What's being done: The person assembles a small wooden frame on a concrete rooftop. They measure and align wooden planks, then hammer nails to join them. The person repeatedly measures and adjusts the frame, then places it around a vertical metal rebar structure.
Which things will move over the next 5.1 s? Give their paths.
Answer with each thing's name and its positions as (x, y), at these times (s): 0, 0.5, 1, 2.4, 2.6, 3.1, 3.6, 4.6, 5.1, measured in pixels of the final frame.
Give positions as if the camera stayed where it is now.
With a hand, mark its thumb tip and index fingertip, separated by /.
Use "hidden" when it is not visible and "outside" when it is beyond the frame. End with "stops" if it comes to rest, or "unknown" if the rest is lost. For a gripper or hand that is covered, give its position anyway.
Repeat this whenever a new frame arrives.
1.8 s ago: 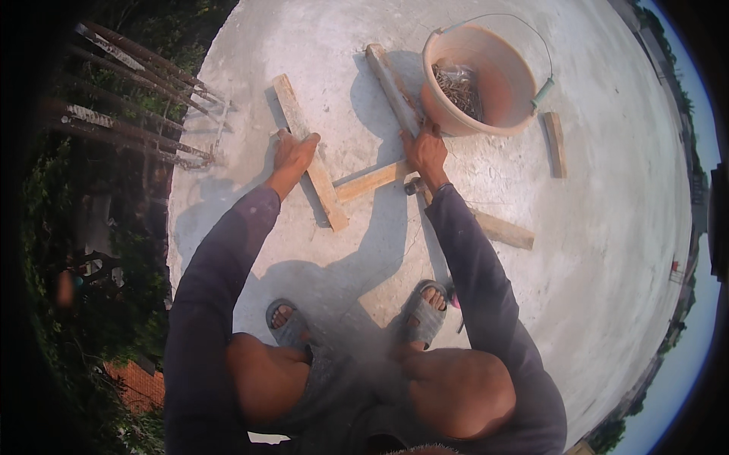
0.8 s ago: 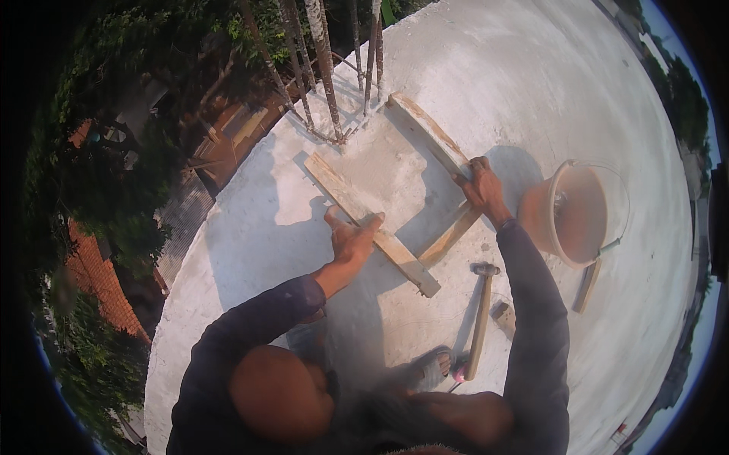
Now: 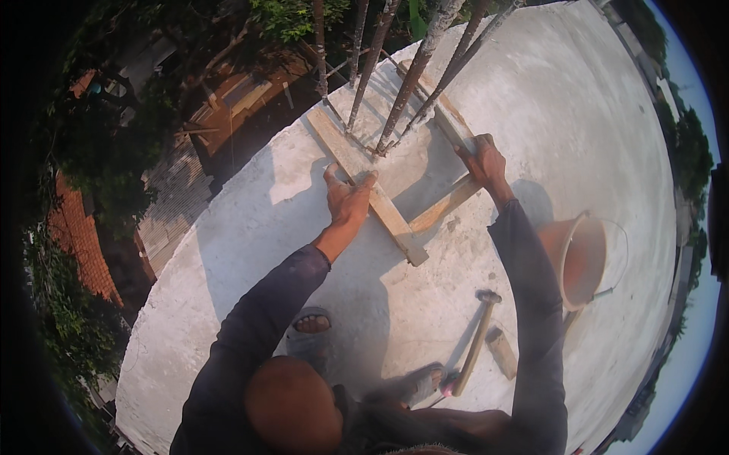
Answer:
U-shaped wooden frame: (412, 176) (406, 158) (402, 155) (400, 154) (404, 155) (410, 154) (409, 152) (396, 145) (396, 145)
left hand: (374, 174)/(336, 166) (365, 157)/(328, 150) (358, 154)/(326, 151) (354, 148)/(323, 149) (318, 126)/(295, 122) (315, 102)/(314, 103) (314, 102)/(308, 104) (309, 105)/(306, 97) (311, 106)/(308, 102)
right hand: (457, 149)/(472, 143) (440, 126)/(455, 119) (436, 127)/(454, 109) (440, 128)/(461, 108) (473, 148)/(494, 142) (472, 174)/(488, 169) (469, 173)/(487, 168) (487, 298)/(488, 286) (480, 349)/(486, 340)

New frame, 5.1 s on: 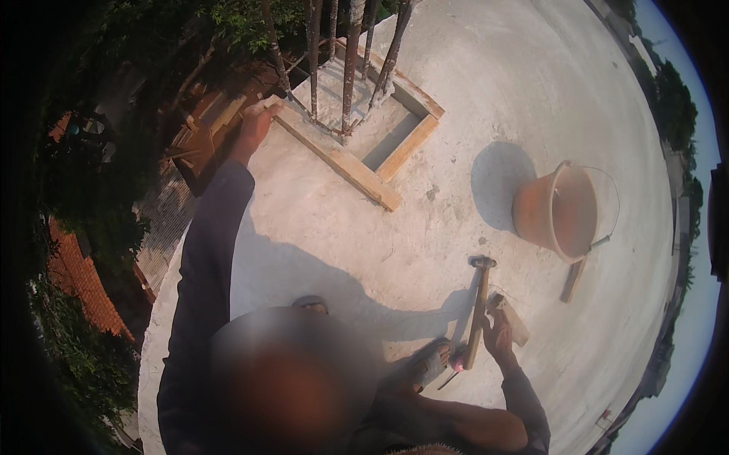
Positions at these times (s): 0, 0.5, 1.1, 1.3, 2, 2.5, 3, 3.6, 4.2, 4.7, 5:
left hand: (278, 103)/(276, 101) (283, 102)/(279, 102) (275, 105)/(274, 104) (269, 106)/(267, 106) (265, 105)/(267, 106) (266, 106)/(266, 106) (264, 103)/(263, 100) (317, 183)/(314, 176) (405, 277)/(397, 267) (426, 269)/(419, 257) (412, 282)/(413, 271)
right hand: (484, 319)/(489, 308) (467, 203)/(471, 195) (420, 106)/(437, 97) (407, 112)/(423, 97) (403, 116)/(413, 102) (405, 114)/(419, 99) (431, 126)/(450, 109) (509, 346)/(510, 342) (439, 373)/(471, 361) (447, 361)/(477, 355) (453, 354)/(481, 353)

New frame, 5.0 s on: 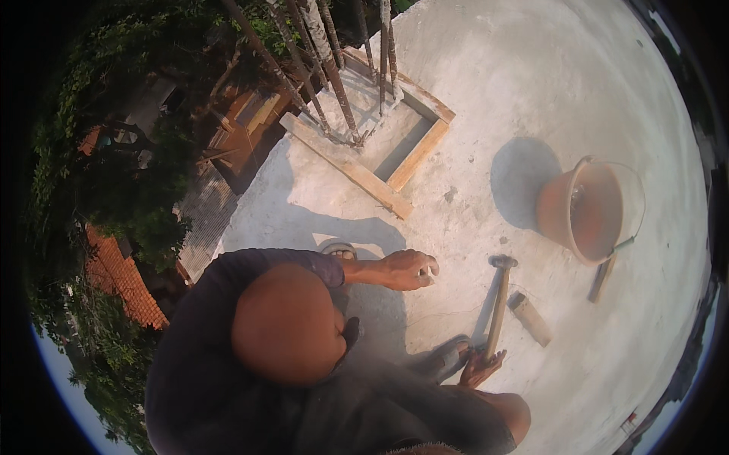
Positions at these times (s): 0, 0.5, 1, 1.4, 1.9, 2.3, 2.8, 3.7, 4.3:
pink and green tape measure: (478, 363) (474, 372) (475, 368) (462, 340) (429, 277) (421, 283) (478, 276) (478, 269) (479, 295)
left hand: (428, 283)/(431, 272) (422, 282)/(426, 275) (412, 259)/(413, 253) (419, 271)/(421, 272) (418, 264)/(420, 263) (400, 263)/(399, 265) (284, 108)/(286, 109) (294, 112)/(292, 117) (311, 157)/(312, 154)
right hand: (475, 351)/(503, 351) (470, 357)/(505, 360) (472, 355)/(496, 364) (472, 352)/(495, 345) (417, 295)/(425, 257) (412, 307)/(417, 265) (469, 288)/(471, 262) (468, 278)/(472, 253) (467, 309)/(471, 281)

